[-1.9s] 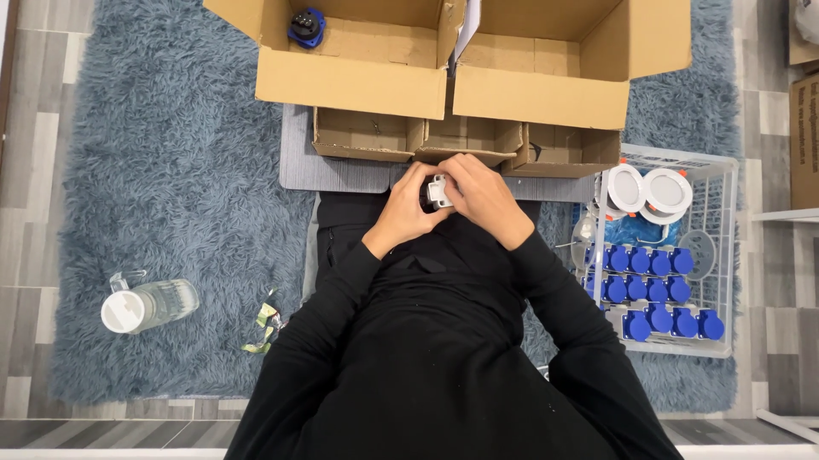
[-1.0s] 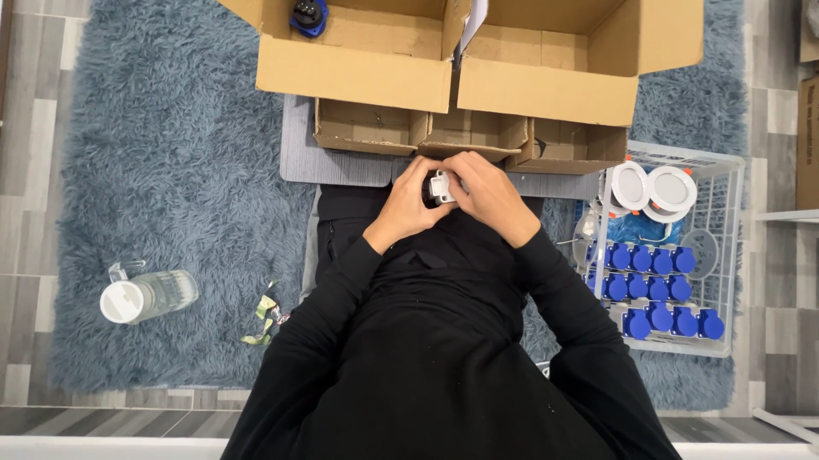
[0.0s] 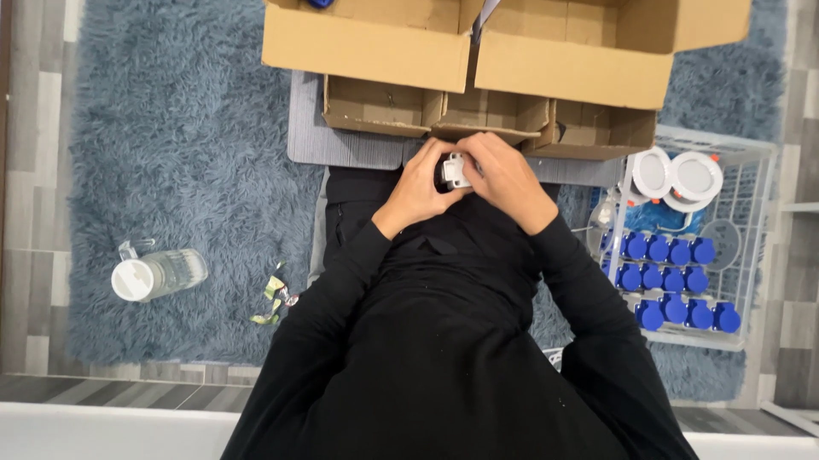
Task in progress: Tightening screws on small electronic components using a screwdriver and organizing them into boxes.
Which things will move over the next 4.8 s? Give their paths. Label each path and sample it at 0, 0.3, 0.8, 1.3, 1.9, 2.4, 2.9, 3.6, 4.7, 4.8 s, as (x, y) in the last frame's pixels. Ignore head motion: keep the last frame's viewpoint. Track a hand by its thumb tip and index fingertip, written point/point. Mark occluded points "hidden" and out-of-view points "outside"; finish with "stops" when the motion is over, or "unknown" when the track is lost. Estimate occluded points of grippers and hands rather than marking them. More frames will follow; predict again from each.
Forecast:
right hand: (467, 155)/(458, 150) (465, 155)/(456, 153) (472, 161)/(465, 149) (488, 186)/(484, 176) (486, 182)/(484, 185) (482, 179)/(484, 190) (483, 182)/(480, 189) (484, 178)/(478, 184) (494, 174)/(486, 176) (505, 172)/(497, 169)

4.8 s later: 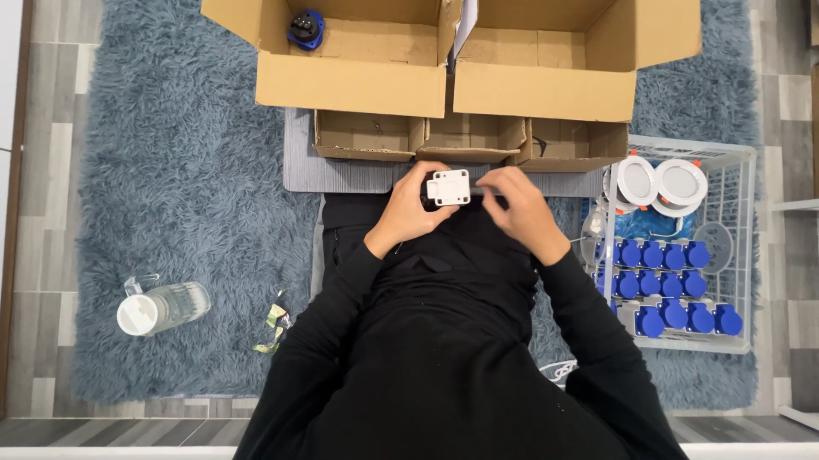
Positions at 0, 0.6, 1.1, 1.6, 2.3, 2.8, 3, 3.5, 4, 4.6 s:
white square socket housing: (449, 187) (440, 191) (456, 204) (458, 205) (458, 206) (458, 205) (456, 209) stops
left hand: (456, 208)/(448, 171) (427, 174)/(442, 164) (459, 226)/(460, 192) (450, 224)/(452, 179) (456, 227)/(457, 187) (452, 225)/(449, 176) (447, 217)/(447, 171) (441, 210)/(448, 176) (443, 217)/(446, 176) (436, 208)/(445, 177)
right hand: (488, 188)/(480, 185) (484, 183)/(477, 179) (488, 194)/(469, 169) (457, 229)/(463, 180) (466, 228)/(471, 173) (468, 228)/(475, 170) (466, 231)/(470, 181) (465, 231)/(471, 181) (467, 226)/(470, 186) (462, 231)/(464, 187)

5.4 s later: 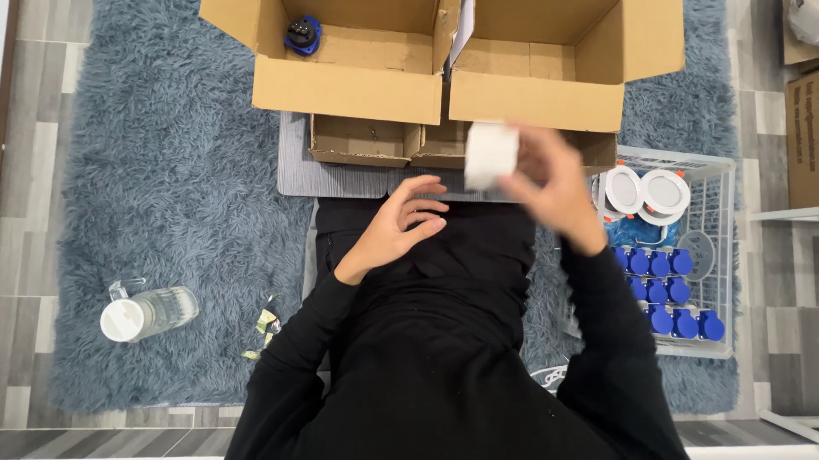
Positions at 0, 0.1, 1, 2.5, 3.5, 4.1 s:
white square socket housing: (490, 155) (520, 90) hidden (467, 34) stops
white socket with blue lid: (636, 325) (636, 325) (636, 325) (636, 325) (632, 246) (434, 212)
left hand: (444, 225)/(440, 179) (440, 229)/(442, 192) (435, 234)/(437, 208) (439, 239)/(437, 218) (443, 242)/(443, 219) (429, 228)/(429, 193)
right hand: (495, 177)/(507, 129) (527, 119)/(544, 62) (480, 31)/(486, 24) (636, 299)/(658, 301) (623, 254)/(655, 231) (432, 228)/(431, 193)

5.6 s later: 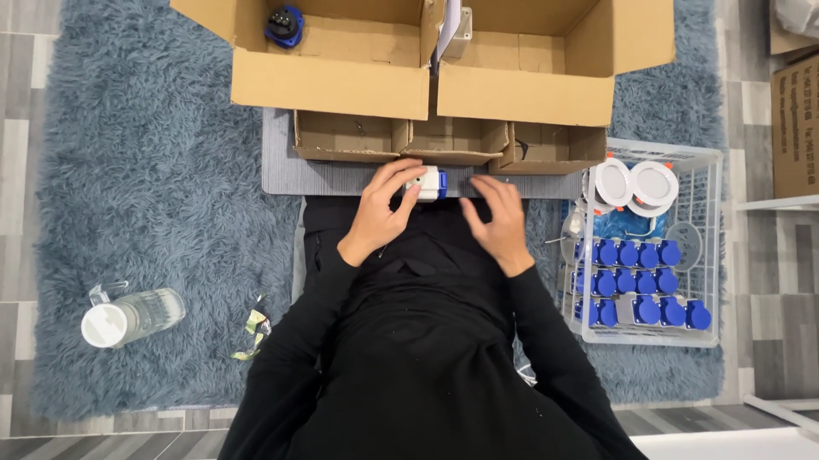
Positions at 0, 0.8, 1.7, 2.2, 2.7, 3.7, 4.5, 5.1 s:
orange-handled screwdriver: hidden hidden hidden hidden hidden hidden (406, 214) (424, 234)
small gray round plug cap: hidden (416, 189) (418, 190) (420, 191) (420, 188) hidden (449, 145) (449, 145)
left hand: (419, 185)/(428, 169) (428, 187)/(429, 172) (420, 188)/(428, 176) (421, 192)/(430, 177) (434, 193)/(425, 172) (457, 168)/(458, 164) (432, 247)/(426, 243) (411, 212)/(417, 204)
right hand: (462, 198)/(471, 178) (422, 201)/(435, 168) (420, 202)/(434, 170) (421, 203)/(434, 171) (421, 203)/(434, 171) (421, 203)/(435, 177) (425, 210)/(443, 171) (454, 235)/(462, 217)

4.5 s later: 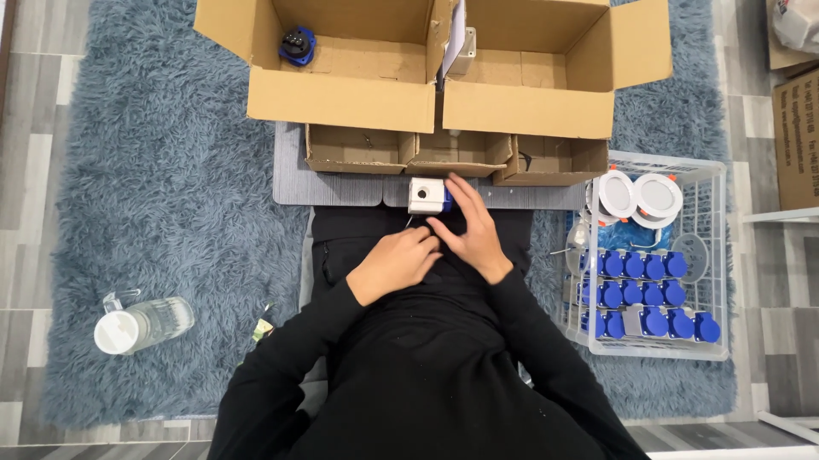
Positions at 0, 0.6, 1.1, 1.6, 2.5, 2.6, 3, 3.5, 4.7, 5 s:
orange-handled screwdriver: (409, 222) (427, 242) (442, 258) (503, 239) (518, 222) (519, 221) (520, 219) (519, 219) (511, 224) (513, 224)
left hand: (435, 255)/(430, 251) (415, 222)/(420, 214) (419, 270)/(431, 259) (445, 218)/(445, 206) (443, 210)/(445, 181) (445, 212)/(445, 181) (445, 208)/(444, 182) (444, 209)/(444, 184) (437, 214)/(441, 186) (437, 214)/(440, 186)
right hand: (429, 218)/(446, 180) (457, 243)/(465, 225) (472, 251)/(471, 225) (565, 231)/(553, 224) (577, 223)/(570, 219) (579, 225)/(572, 219) (577, 223)/(571, 217) (569, 225)/(566, 215) (553, 223)/(541, 217) (549, 225)/(548, 216)

